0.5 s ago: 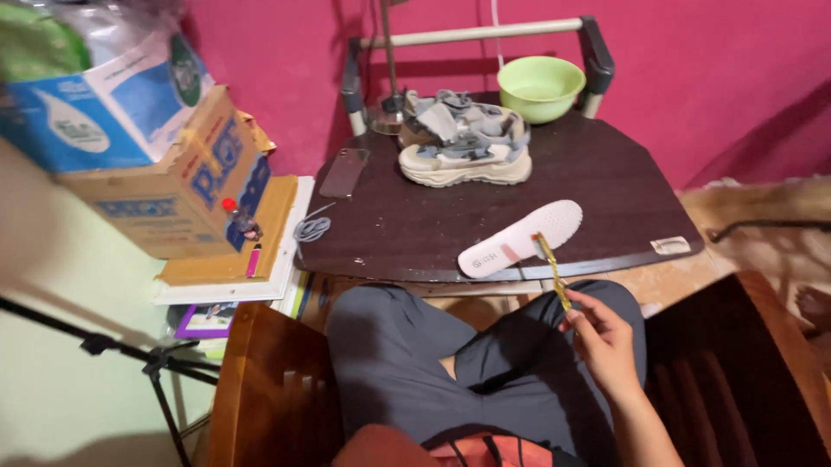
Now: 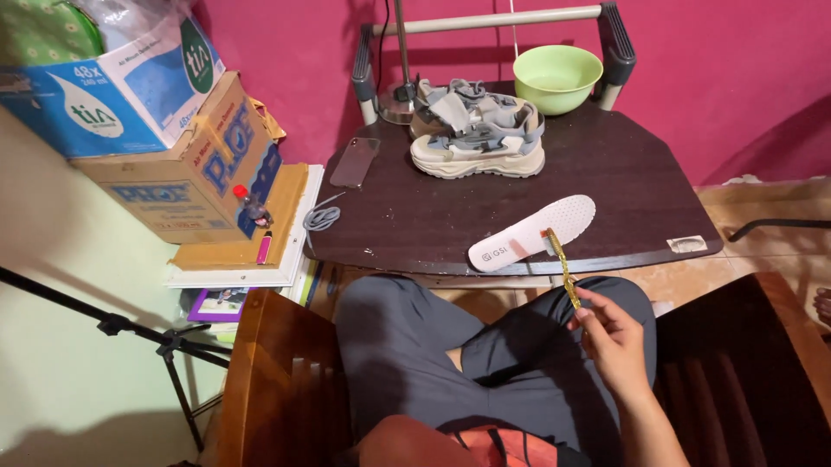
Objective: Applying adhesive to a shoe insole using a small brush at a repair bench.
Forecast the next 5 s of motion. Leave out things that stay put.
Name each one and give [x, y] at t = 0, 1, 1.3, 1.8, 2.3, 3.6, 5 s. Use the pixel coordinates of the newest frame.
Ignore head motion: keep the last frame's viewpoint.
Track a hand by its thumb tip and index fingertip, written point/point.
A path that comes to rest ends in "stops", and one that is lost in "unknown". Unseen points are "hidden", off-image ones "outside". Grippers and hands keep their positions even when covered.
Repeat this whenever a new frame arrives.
small yellow toothbrush: [565, 271] [587, 268] [564, 272] [535, 274] [540, 266] [563, 258] [546, 265]
left hand: [612, 409]/[644, 399] [405, 305]/[421, 294] [401, 312]/[374, 291] [496, 270]/[492, 260] [497, 268]/[487, 260] stops
right hand: [582, 311]/[576, 291] [600, 306]/[596, 286] [583, 311]/[576, 285] [556, 313]/[545, 285] [551, 306]/[542, 282] [575, 298]/[565, 272] [565, 304]/[554, 279]

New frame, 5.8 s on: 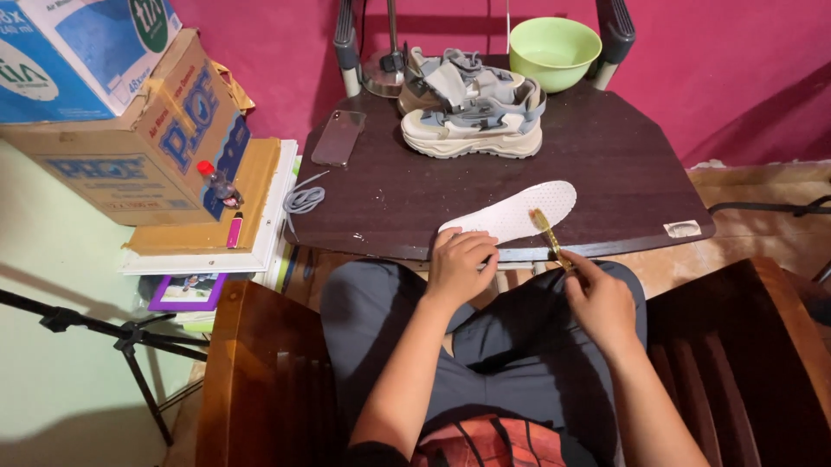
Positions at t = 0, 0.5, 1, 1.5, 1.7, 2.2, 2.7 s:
small yellow toothbrush: [554, 244] [527, 257] [552, 246] [566, 239] [533, 256] [551, 248] [570, 241]
right hand: [566, 283]/[557, 257] [549, 294]/[539, 268] [569, 286]/[562, 265] [578, 271]/[570, 254] [560, 285]/[553, 265] [569, 280]/[564, 262] [578, 277]/[573, 259]

